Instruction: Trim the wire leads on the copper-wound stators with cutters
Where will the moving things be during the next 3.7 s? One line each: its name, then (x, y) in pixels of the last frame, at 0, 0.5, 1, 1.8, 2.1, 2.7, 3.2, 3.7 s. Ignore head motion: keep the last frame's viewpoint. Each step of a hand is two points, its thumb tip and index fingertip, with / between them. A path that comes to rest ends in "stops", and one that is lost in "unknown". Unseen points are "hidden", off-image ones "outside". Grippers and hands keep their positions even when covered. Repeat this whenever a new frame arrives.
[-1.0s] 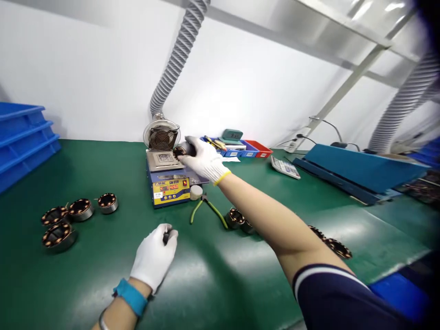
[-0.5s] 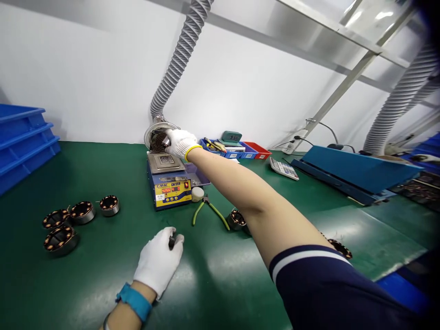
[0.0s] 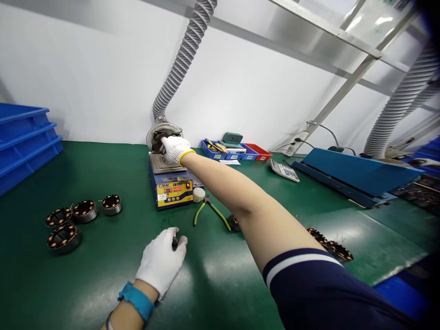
copper-wound stator: (162, 146) (163, 145) (154, 192) (168, 146) (167, 147) (161, 189) (165, 230) (179, 149)
left hand: (180, 238)/(178, 232) (181, 238)/(178, 232) (164, 219)/(154, 207) (177, 232)/(164, 213) (177, 232)/(164, 214) (170, 224)/(150, 206) (181, 231)/(163, 210) (177, 241)/(165, 218)
right hand: (167, 153)/(164, 145) (167, 153)/(164, 143) (152, 193)/(156, 176) (171, 155)/(169, 140) (170, 155)/(168, 142) (157, 194)/(165, 177) (161, 222)/(162, 220) (176, 152)/(178, 144)

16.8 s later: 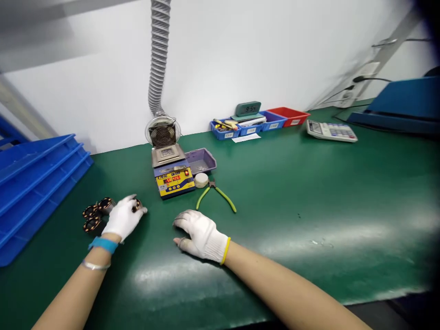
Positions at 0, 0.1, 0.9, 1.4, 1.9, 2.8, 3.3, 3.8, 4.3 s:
copper-wound stator: (137, 206) (153, 220) (161, 230) (164, 231) (165, 231) (166, 232) (165, 231) (164, 230) (162, 229)
thin metal scraper: hidden hidden (179, 148) (176, 150) (171, 148) (174, 148) (176, 153) (173, 157) (205, 154)
left hand: (144, 208)/(140, 211) (152, 221)/(151, 220) (170, 234)/(158, 213) (166, 231)/(164, 220) (164, 233)/(164, 220) (165, 233)/(164, 221) (165, 233)/(163, 218) (166, 233)/(162, 218) (167, 230)/(164, 222)
right hand: (173, 241)/(173, 226) (181, 229)/(179, 217) (186, 150)/(183, 147) (183, 149)/(181, 148) (175, 149)/(174, 146) (183, 149)/(179, 147) (179, 153)/(177, 154) (177, 156)/(174, 157) (204, 158)/(203, 157)

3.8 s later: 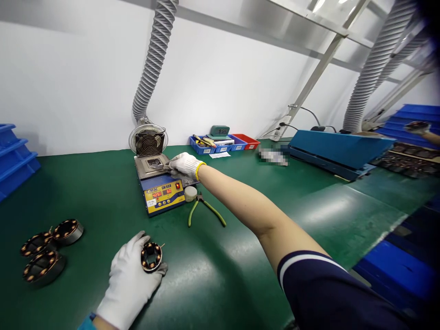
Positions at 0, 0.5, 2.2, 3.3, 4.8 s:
copper-wound stator: (151, 257) (150, 256) (157, 228) (161, 151) (121, 244)
thin metal scraper: (164, 168) (195, 167) hidden hidden hidden
left hand: (155, 260)/(147, 240) (158, 256)/(151, 245) (111, 253)/(112, 266) (159, 247)/(155, 244) (137, 250)/(134, 232)
right hand: (168, 168)/(165, 168) (195, 171)/(192, 169) (152, 243)/(158, 217) (158, 155)/(165, 150) (123, 235)/(132, 247)

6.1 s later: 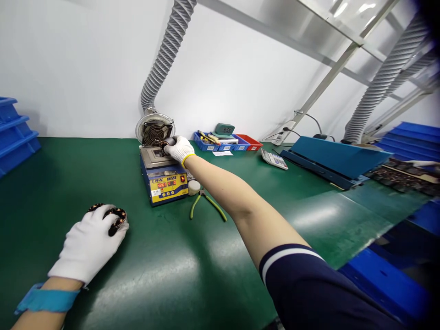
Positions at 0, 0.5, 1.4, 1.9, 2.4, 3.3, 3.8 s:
copper-wound stator: (168, 144) (169, 143) (212, 179) (240, 211) (245, 209) stops
copper-wound stator: (117, 220) (118, 223) (147, 248) (152, 255) (154, 241) (168, 225) (174, 219)
left hand: (122, 221)/(119, 221) (120, 227)/(117, 227) (155, 258)/(153, 226) (144, 266)/(154, 225) (168, 247)/(153, 228) (137, 237)/(133, 242) (151, 240)/(140, 251)
right hand: (165, 148)/(168, 143) (166, 146)/(167, 143) (211, 172)/(208, 178) (244, 201)/(242, 196) (162, 256)/(158, 240) (167, 236)/(169, 207) (173, 228)/(172, 203)

